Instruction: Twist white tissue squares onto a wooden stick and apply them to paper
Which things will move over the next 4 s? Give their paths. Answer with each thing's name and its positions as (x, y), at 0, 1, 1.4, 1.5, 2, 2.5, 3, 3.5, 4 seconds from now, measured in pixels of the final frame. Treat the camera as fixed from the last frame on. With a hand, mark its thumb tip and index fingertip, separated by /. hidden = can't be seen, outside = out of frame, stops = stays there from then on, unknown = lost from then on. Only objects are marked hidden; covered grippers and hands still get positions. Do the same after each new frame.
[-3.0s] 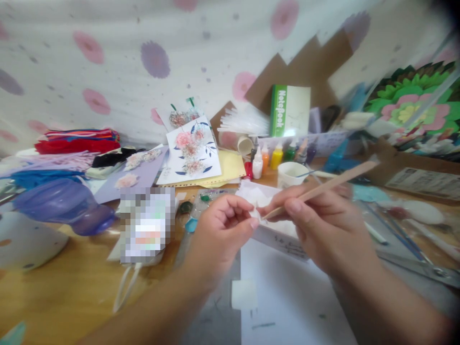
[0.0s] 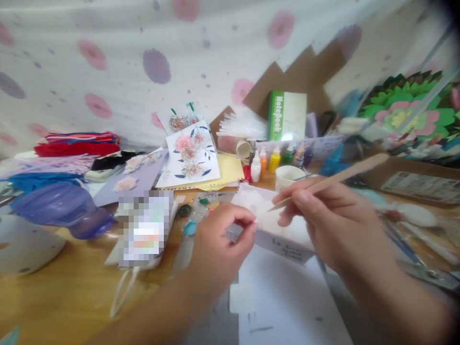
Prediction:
flat pointed wooden stick: (331, 181) (314, 191) (303, 186) (294, 183) (321, 188) (323, 196) (319, 198) (318, 195) (312, 198)
small stack of white tissue squares: (257, 221) (241, 210) (237, 207) (236, 206) (248, 218) (249, 224) (248, 222) (249, 215) (252, 225)
left hand: (249, 223)/(255, 226) (244, 214)/(232, 218) (243, 212)/(229, 211) (242, 210)/(229, 205) (255, 219)/(250, 220) (258, 223)/(255, 228) (253, 212)/(254, 227) (257, 218)/(254, 224) (260, 228)/(251, 237)
right hand: (293, 192)/(289, 199) (278, 202)/(270, 206) (273, 197)/(269, 203) (276, 195)/(274, 202) (288, 198)/(283, 198) (275, 214)/(277, 211) (273, 214)/(272, 213) (272, 210)/(267, 213) (268, 213)/(268, 213)

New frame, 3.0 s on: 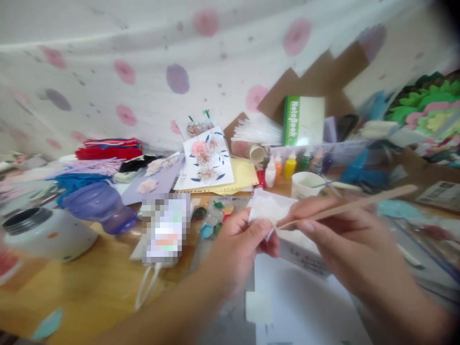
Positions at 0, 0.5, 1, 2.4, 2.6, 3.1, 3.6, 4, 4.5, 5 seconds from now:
flat pointed wooden stick: (346, 207) (344, 204) (336, 207) (349, 212) (350, 212) (330, 237) (365, 187) (350, 205) (356, 209) (358, 212)
small stack of white tissue squares: (267, 228) (266, 221) (269, 231) (271, 230) (271, 226) (271, 227) (254, 211) (270, 227) (270, 232) (271, 234)
left hand: (271, 218)/(272, 233) (276, 224)/(272, 230) (277, 235)/(268, 243) (278, 228)/(268, 233) (274, 225)/(262, 225) (269, 221)/(267, 234) (262, 216)/(259, 206) (275, 224)/(271, 229) (279, 225)/(275, 236) (280, 228)/(276, 238)
right hand: (295, 221)/(294, 220) (293, 217)/(287, 220) (287, 220)/(288, 220) (291, 224)/(290, 225) (292, 220)/(292, 222) (291, 226)/(280, 229) (311, 194)/(314, 195) (297, 217)/(299, 214) (298, 222)/(299, 218) (298, 221)/(293, 220)

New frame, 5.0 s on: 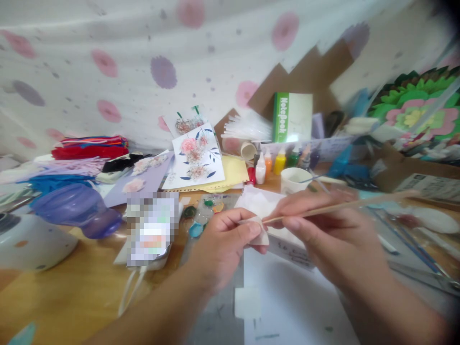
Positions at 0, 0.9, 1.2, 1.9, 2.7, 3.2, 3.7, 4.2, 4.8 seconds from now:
flat pointed wooden stick: (339, 206) (337, 209) (338, 209) (338, 208) (339, 223) (330, 189) (360, 199) (357, 213) (348, 213)
small stack of white tissue squares: (257, 231) (257, 232) (257, 231) (256, 224) (258, 225) (244, 213) (258, 232) (263, 236) (262, 237)
left hand: (266, 225)/(263, 235) (265, 224)/(260, 236) (265, 224)/(259, 236) (261, 220)/(257, 224) (255, 220)/(250, 231) (244, 212)/(242, 223) (259, 232)/(253, 235) (266, 235)/(249, 232) (266, 235)/(249, 232)
right hand: (283, 217)/(278, 217) (282, 223)/(278, 220) (281, 222)/(279, 221) (279, 216)/(275, 221) (273, 225)/(269, 229) (282, 197)/(282, 203) (297, 210)/(299, 210) (286, 227)/(284, 229) (285, 227)/(282, 231)

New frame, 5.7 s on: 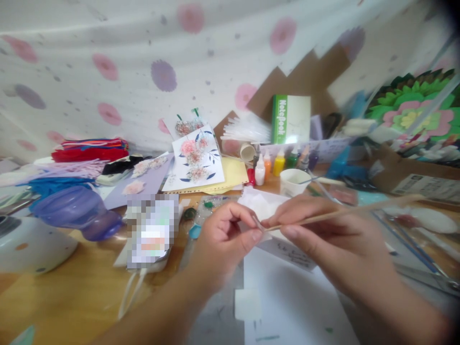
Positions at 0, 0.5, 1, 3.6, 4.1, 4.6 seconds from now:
flat pointed wooden stick: (345, 213) (341, 214) (329, 198) hidden outside outside
small stack of white tissue squares: (262, 231) (258, 220) (251, 212) hidden hidden hidden
left hand: (264, 231)/(253, 230) (252, 222)/(253, 232) (247, 219)/(247, 228) unknown
right hand: (280, 224)/(276, 231) (278, 222)/(274, 230) (280, 208)/(276, 216) unknown

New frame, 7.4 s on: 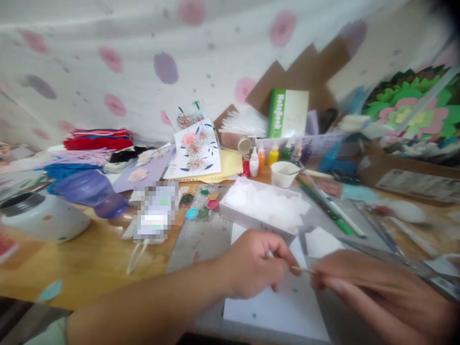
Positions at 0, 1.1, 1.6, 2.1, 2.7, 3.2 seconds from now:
flat pointed wooden stick: (352, 283) (391, 334) outside outside (357, 318) (343, 316)
left hand: (284, 274)/(294, 276) (280, 267)/(280, 270) (280, 251)/(276, 256) (313, 293)/(301, 293) (303, 258)/(305, 264) (294, 261)/(291, 263)
right hand: (328, 278)/(317, 288) (339, 302)/(320, 302) (352, 332)/(313, 307) (392, 341)/(349, 304) outside/(327, 313) (357, 339)/(317, 313)

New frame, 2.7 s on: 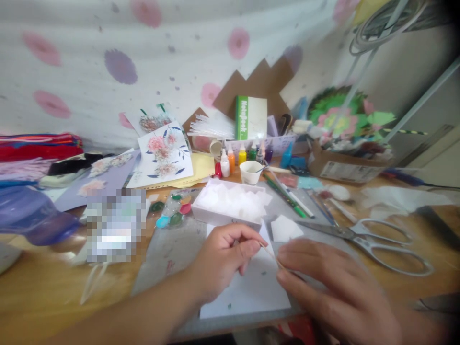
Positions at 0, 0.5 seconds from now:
flat pointed wooden stick: (298, 278) (289, 279)
left hand: (263, 242)/(265, 248) (257, 247)/(256, 249)
right hand: (308, 295)/(280, 281) (295, 293)/(273, 284)

